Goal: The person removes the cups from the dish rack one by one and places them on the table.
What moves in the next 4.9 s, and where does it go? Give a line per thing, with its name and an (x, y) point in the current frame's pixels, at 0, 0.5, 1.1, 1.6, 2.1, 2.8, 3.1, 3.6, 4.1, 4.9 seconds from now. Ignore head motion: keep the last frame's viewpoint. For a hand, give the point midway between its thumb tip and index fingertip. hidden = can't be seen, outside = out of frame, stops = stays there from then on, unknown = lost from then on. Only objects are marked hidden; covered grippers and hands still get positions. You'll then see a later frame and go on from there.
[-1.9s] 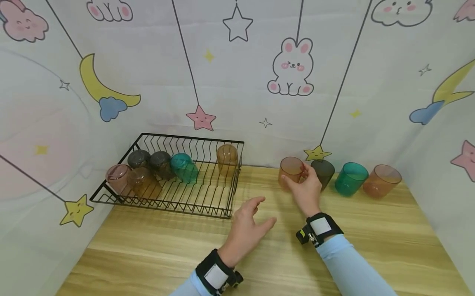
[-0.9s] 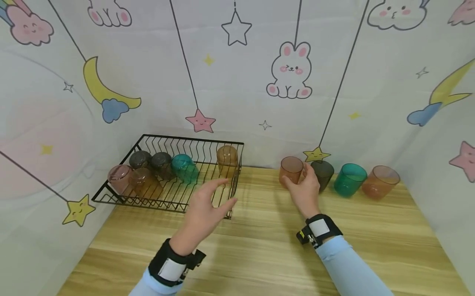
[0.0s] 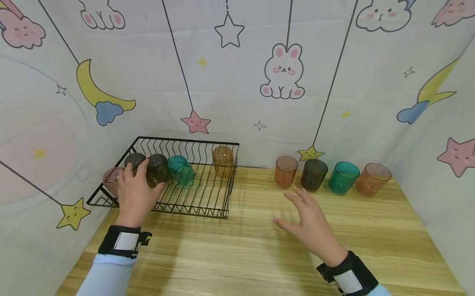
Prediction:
amber translucent cup: (147, 183) (149, 182) (150, 181) (156, 172) (221, 186) (265, 189) (269, 191) (270, 195) (272, 197) (267, 198)
left hand: (153, 171) (148, 177) (147, 178) (161, 169) (214, 183) (252, 189) (257, 193) (262, 198) (265, 200) (260, 201)
right hand: (275, 205) (271, 208) (272, 208) (280, 201) (281, 199) (279, 198) (278, 196) (280, 192) (276, 188) (268, 189)

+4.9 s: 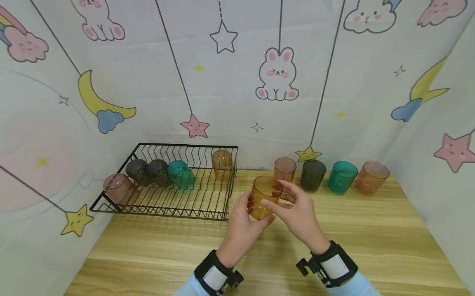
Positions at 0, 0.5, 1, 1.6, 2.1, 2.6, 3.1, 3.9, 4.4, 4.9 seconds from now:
amber translucent cup: (264, 197) (257, 178) (254, 171) stops
pink translucent cup: (120, 190) (120, 190) (120, 190) (120, 190) (120, 190) hidden hidden (133, 192) (131, 184) (153, 174)
left hand: (259, 202) (251, 205) (253, 211) (248, 211) (184, 182) (136, 170) (129, 175) (133, 181) (131, 177) (153, 170)
right hand: (266, 189) (257, 175) (253, 169) (255, 167) (258, 176) (265, 199) (267, 213) (266, 215) (269, 208) (273, 203)

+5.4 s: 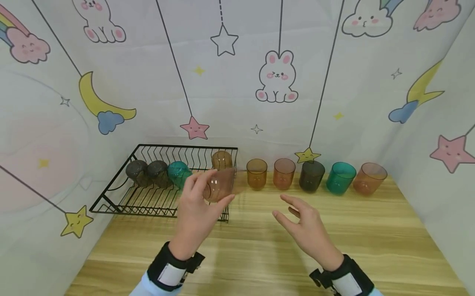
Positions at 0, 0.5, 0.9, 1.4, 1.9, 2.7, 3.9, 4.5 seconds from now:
pink translucent cup: (218, 185) (254, 193) (259, 196) (260, 201) (264, 204) (267, 206) (356, 192) (372, 198)
left hand: (221, 184) (248, 193) (252, 197) (257, 201) (262, 204) (264, 208) (255, 214) (256, 215)
right hand: (271, 203) (269, 204) (267, 202) (270, 198) (267, 197) (266, 199) (354, 189) (369, 194)

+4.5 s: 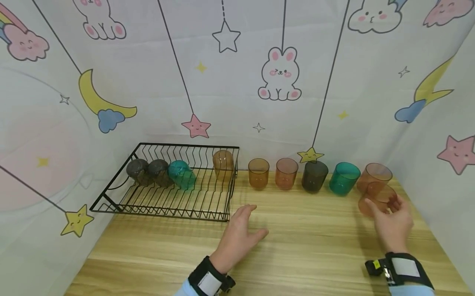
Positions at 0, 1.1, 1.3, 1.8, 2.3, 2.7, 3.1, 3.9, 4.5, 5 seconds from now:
amber translucent cup: (223, 165) (223, 165) (223, 165) (223, 165) (227, 165) (226, 165) (220, 174) (228, 166) (251, 190) (264, 195)
left hand: (258, 216) (226, 170) (221, 161) (224, 156) (229, 163) (223, 164) (215, 166) (220, 167) (242, 192) (254, 199)
right hand: (374, 196) (356, 182) (325, 183) (273, 210) (266, 215) (265, 214) (268, 213) (280, 201) (283, 200) (278, 201)

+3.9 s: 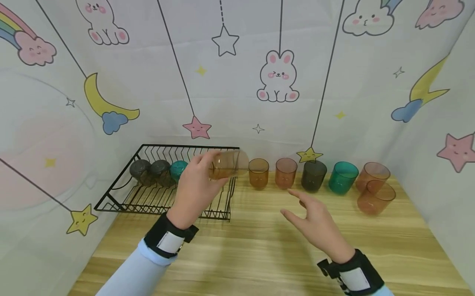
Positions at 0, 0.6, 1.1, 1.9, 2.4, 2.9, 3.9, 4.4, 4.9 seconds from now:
amber translucent cup: (228, 164) (250, 186) (263, 191) (267, 199) (269, 199) (271, 202) (329, 188) (342, 194) (343, 195)
left hand: (220, 166) (241, 189) (253, 197) (260, 201) (265, 206) (267, 209) (256, 205) (259, 210) (262, 213)
right hand: (279, 198) (282, 198) (276, 199) (278, 191) (273, 192) (270, 194) (327, 183) (339, 188) (342, 191)

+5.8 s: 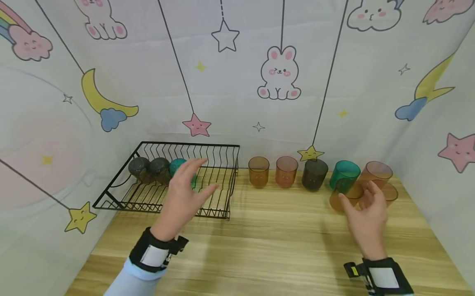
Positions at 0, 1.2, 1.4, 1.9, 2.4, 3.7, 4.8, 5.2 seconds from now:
teal translucent cup: (179, 169) (188, 174) (188, 174) (186, 175) (189, 169) (239, 183) (263, 195) (266, 198)
left hand: (209, 172) (192, 167) (188, 169) (182, 170) (184, 168) (227, 189) (251, 200) (257, 203)
right hand: (347, 187) (263, 210) (261, 211) unknown

